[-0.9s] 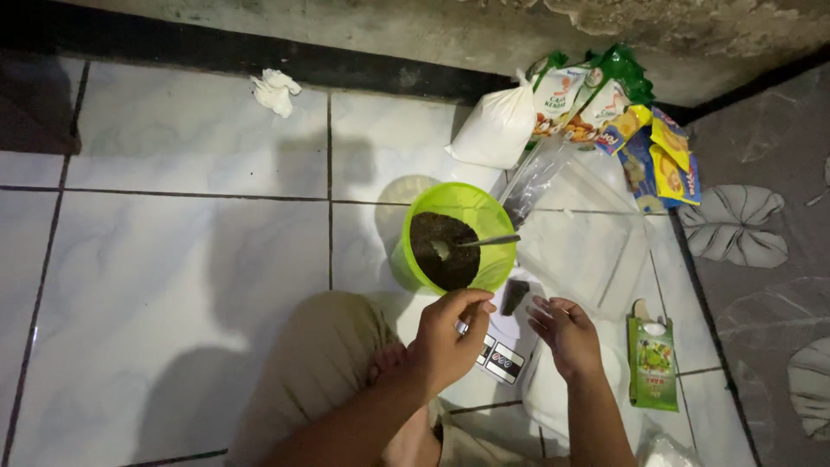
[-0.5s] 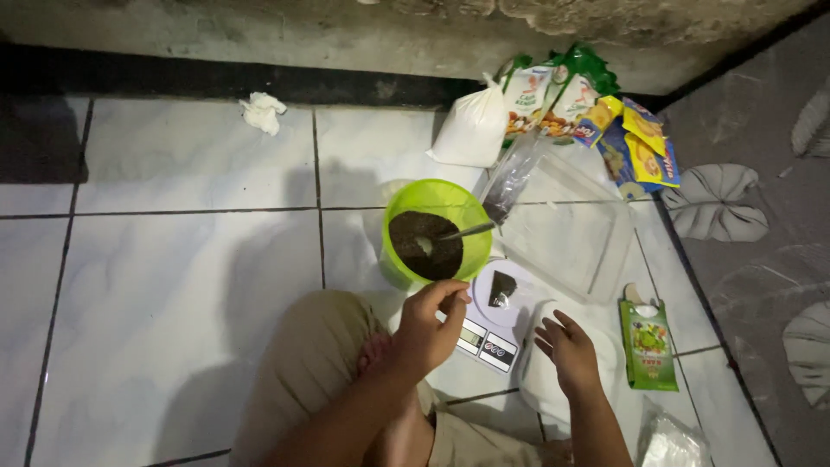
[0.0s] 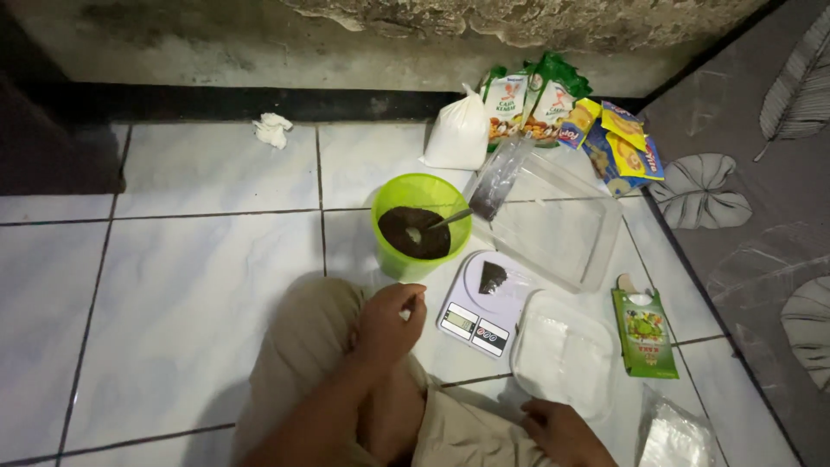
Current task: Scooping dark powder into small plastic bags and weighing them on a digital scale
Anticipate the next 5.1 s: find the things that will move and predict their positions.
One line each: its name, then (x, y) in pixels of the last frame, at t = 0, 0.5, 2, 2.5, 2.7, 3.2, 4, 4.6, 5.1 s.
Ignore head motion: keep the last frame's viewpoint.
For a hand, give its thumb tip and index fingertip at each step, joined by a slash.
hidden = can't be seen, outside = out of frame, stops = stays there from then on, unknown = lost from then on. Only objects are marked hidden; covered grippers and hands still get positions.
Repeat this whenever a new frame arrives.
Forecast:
small clear plastic bag of dark powder: (495, 279) (495, 279) (495, 279) (515, 281) (485, 288) (449, 248) stops
left hand: (420, 297)/(426, 290) (418, 299)/(416, 299) (420, 299)/(420, 299) (465, 301)/(462, 270) (485, 295)/(478, 269) (457, 273)/(460, 270) (446, 264)/(458, 270) stops
right hand: (526, 414)/(521, 401) (519, 401)/(515, 390) (523, 294)/(534, 294) (531, 279)/(529, 275) (524, 271)/(519, 264) (443, 218)/(430, 216) (439, 214)/(431, 217) stops

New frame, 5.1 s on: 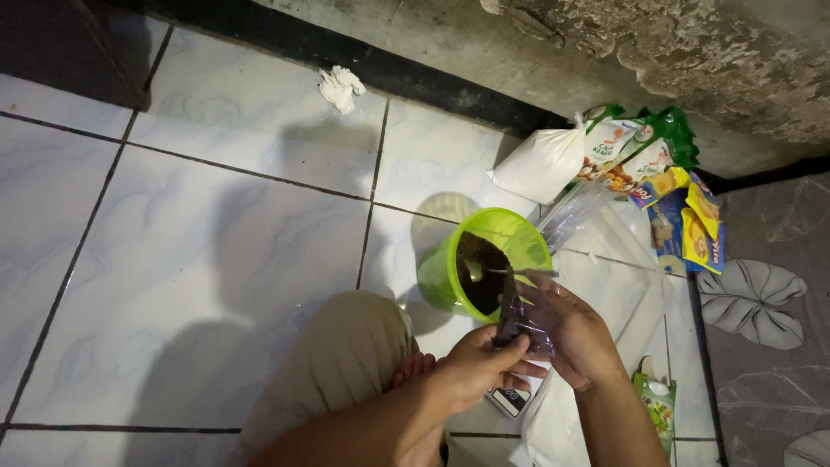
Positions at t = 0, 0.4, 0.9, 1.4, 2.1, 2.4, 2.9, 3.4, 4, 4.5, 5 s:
small clear plastic bag of dark powder: (525, 315) (528, 313) (539, 356) (545, 347) (539, 337) (539, 337) (539, 337) (539, 337) (539, 337) (539, 337) (556, 325)
left hand: (529, 339)/(533, 343) (530, 343)/(531, 339) (533, 365)/(533, 348) (530, 395)/(528, 372) outside/(466, 466) outside outside outside outside (495, 458)/(474, 438) (430, 379)/(427, 370)
right hand: (540, 284)/(521, 277) (548, 294)/(526, 280) (585, 370)/(583, 345) (580, 350)/(571, 348) (603, 429)/(595, 414) outside outside/(560, 453) outside/(562, 455) outside/(563, 454) (592, 380)/(591, 375) (587, 332)/(584, 329)

